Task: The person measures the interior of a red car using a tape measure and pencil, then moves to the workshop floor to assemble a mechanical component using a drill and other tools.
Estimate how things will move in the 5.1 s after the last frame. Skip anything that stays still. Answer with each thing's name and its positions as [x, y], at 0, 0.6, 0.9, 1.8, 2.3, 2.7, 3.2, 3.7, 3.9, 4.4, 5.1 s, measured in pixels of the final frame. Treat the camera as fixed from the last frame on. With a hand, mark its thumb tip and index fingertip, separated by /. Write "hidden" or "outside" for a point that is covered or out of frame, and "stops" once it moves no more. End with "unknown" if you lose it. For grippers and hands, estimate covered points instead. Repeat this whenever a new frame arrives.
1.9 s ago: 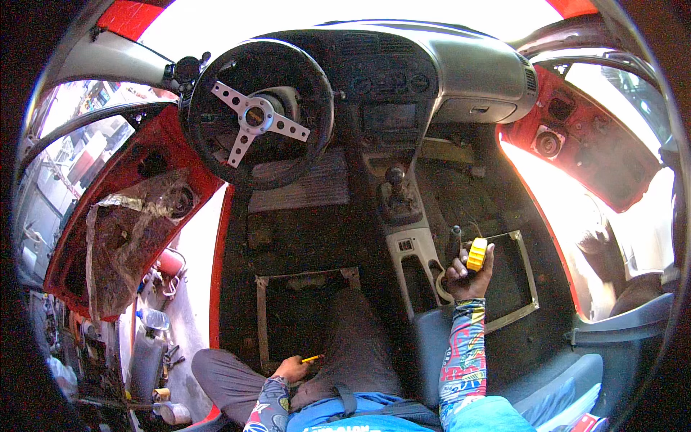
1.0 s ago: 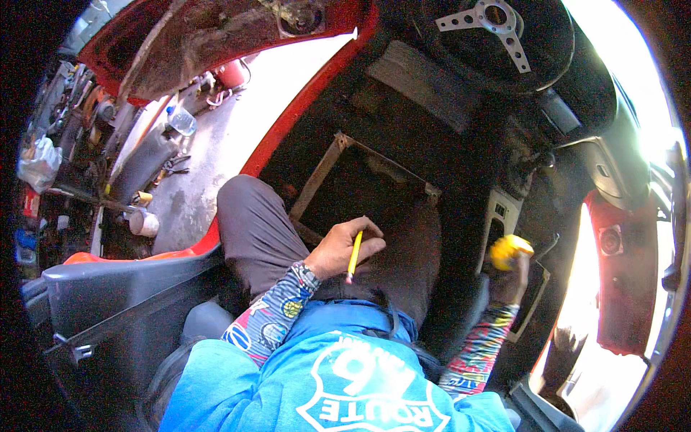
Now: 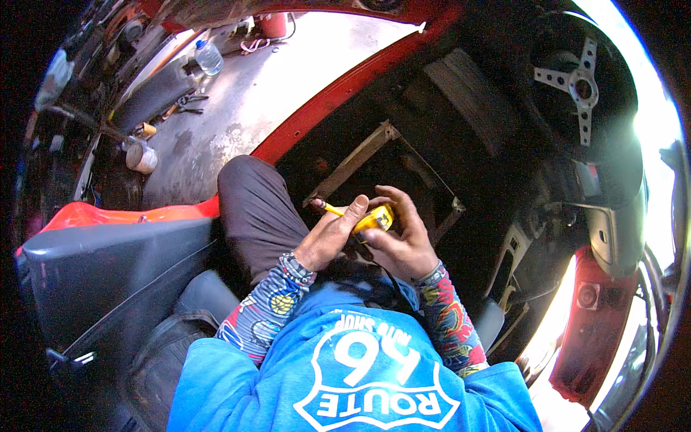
yellow tape measure: [377, 219] [361, 253] [400, 258] [370, 203] [363, 205] [359, 204] [352, 200] [347, 202] [348, 202] [356, 205] [365, 223]
yellow pencil: [333, 208] [293, 252] [189, 222] [233, 188] [258, 187] [253, 187] [236, 193] [233, 196] [232, 195] [233, 191] [243, 184]
left hand: [367, 197]/[380, 222] [333, 238]/[324, 231] [215, 171]/[221, 175] [234, 172]/[223, 167] [261, 168]/[249, 161] [257, 168]/[245, 161] [239, 174]/[228, 169] [233, 174]/[224, 169] [232, 176]/[223, 170] [232, 174]/[223, 171] [240, 170]/[230, 167]
right hand: [367, 233]/[378, 194] [347, 244]/[354, 249] [391, 241]/[388, 242] [376, 185]/[374, 186] [376, 189]/[369, 192] [368, 187]/[361, 188] [362, 182]/[354, 184] [356, 188]/[352, 188] [359, 184]/[352, 184] [365, 188]/[360, 189] [356, 209]/[359, 210]

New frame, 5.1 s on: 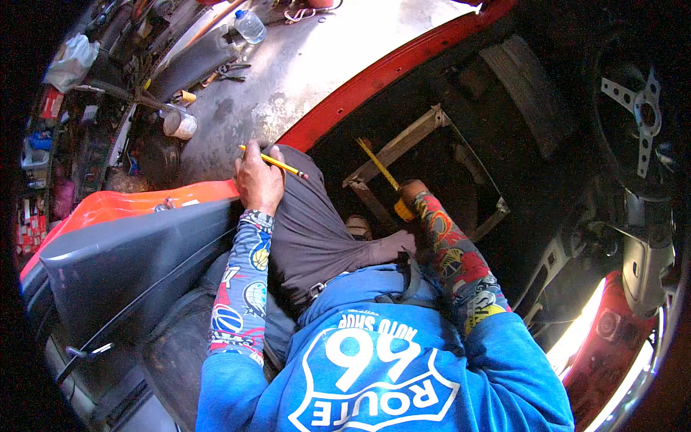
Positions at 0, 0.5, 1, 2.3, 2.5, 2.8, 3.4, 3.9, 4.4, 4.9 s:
right hand: [397, 192]/[400, 193] [399, 191]/[404, 190] [398, 189]/[402, 186] [399, 188]/[401, 179] [399, 189]/[402, 182] [396, 190]/[401, 189] stops

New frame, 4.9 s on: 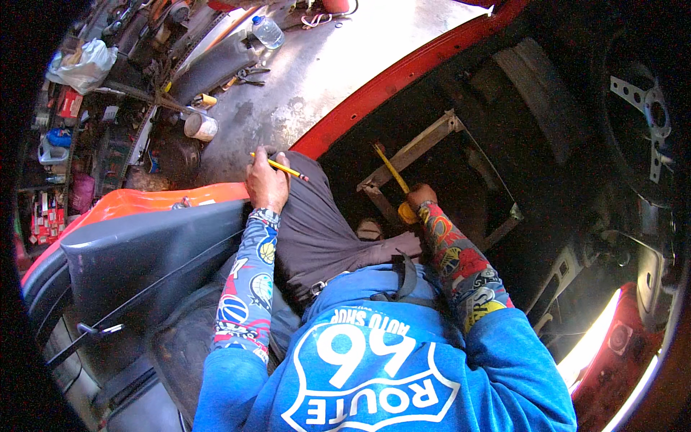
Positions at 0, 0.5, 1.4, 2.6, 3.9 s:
yellow tape measure: [408, 212] [406, 213] [410, 193] [488, 367] [362, 230]
yellow pencil: [281, 166] [281, 167] [265, 160] [284, 107] [335, 208]
left hand: [281, 155]/[271, 152] [282, 154]/[271, 149] [268, 146]/[260, 146] [288, 104]/[285, 94] [381, 222]/[382, 211]
right hand: [408, 196]/[413, 194] [408, 192]/[411, 193] [417, 171]/[410, 171] [517, 356]/[517, 344] [469, 268]/[467, 267]

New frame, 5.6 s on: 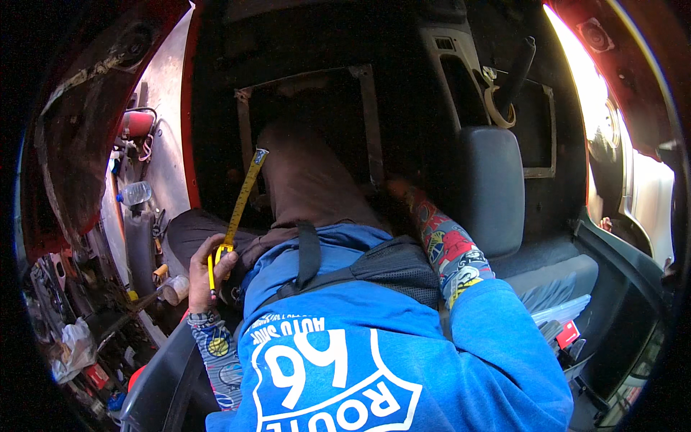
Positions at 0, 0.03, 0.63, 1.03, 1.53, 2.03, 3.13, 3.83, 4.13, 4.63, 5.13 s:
yellow tape measure: [223, 255] [224, 255] [235, 239] [235, 240] [236, 238] stops
yellow pencil: [212, 275] [212, 275] [223, 259] [223, 256] [231, 250] stops
left hand: [236, 255]/[226, 239] [238, 254]/[227, 239] [247, 240]/[239, 226] [246, 239]/[239, 225] [250, 232]/[243, 223] stops
right hand: [379, 185]/[373, 182] [378, 186]/[372, 183] [377, 177]/[382, 161] [388, 192]/[392, 174] [398, 192]/[416, 163] [396, 194]/[418, 162] [401, 189]/[410, 159] [394, 189]/[399, 161] [394, 191]/[399, 164] [394, 188]/[394, 164] [392, 185]/[394, 159]

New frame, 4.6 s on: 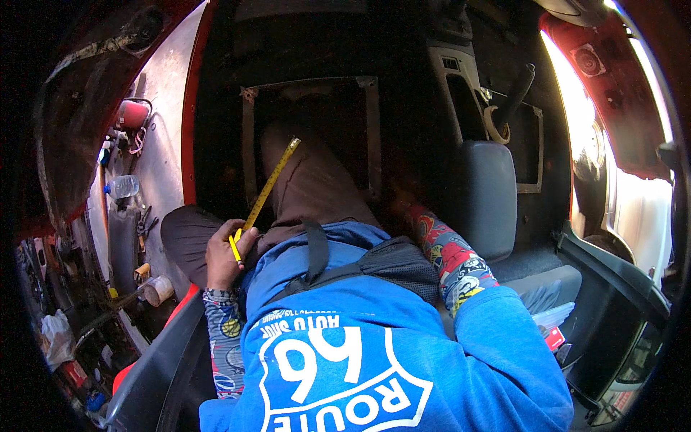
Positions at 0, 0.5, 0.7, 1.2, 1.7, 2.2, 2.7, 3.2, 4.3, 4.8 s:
yellow tape measure: [239, 239] [238, 237] [237, 238] [239, 236] [238, 235] [239, 235] [239, 236] [240, 236] [193, 266] [196, 271]
yellow pencil: [235, 252] [235, 250] [235, 251] [237, 248] [236, 247] [237, 247] [238, 247] [238, 247] [183, 284] [179, 291]
left hand: [254, 230]/[243, 225] [254, 230]/[244, 224] [254, 230]/[244, 223] [255, 228]/[245, 223] [254, 226]/[243, 222] [254, 226]/[245, 222] [254, 228]/[244, 223] [255, 228]/[246, 223] [180, 251]/[186, 245] [180, 257]/[188, 252]
right hand: [387, 203]/[388, 179] [386, 199]/[389, 174] [383, 204]/[382, 180] [378, 214]/[373, 189] [381, 213]/[378, 186] [380, 213]/[379, 188] [379, 205]/[385, 179] [386, 200]/[390, 185] [375, 130]/[385, 116] [377, 90]/[391, 71]

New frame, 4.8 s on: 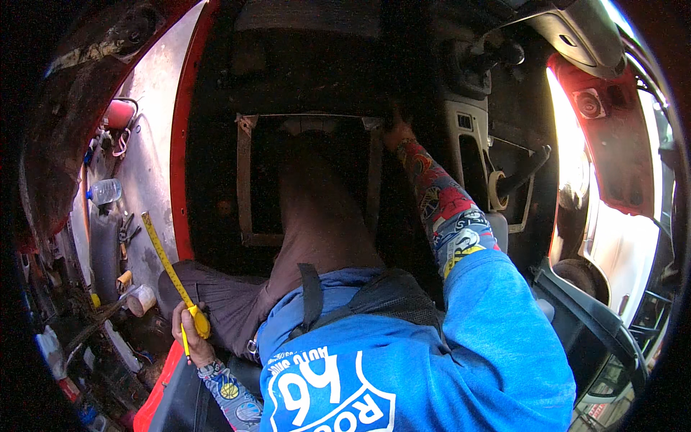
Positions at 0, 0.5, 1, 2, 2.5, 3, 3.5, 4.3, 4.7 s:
yellow tape measure: [200, 322] [193, 306] [185, 304] [185, 304] [184, 304] [183, 305] [183, 304] [186, 304] [188, 303]
yellow pencil: [186, 342] [175, 326] [159, 325] [158, 325] [156, 324] [155, 326] [152, 328] [158, 327] [161, 328]
left hand: [183, 311]/[188, 301] [176, 293]/[184, 285] [164, 290]/[177, 281] [161, 289]/[177, 284] [160, 288]/[176, 283] [157, 289]/[174, 282] [156, 288]/[173, 283] [161, 288]/[180, 283] [164, 288]/[182, 282]
right hand: [380, 127]/[395, 106] [379, 136]/[397, 106] [392, 136]/[394, 105] [400, 135]/[396, 106] [398, 141]/[396, 109] [399, 139]/[396, 106] [396, 137]/[393, 107] [401, 128]/[396, 106] [401, 129]/[397, 107]

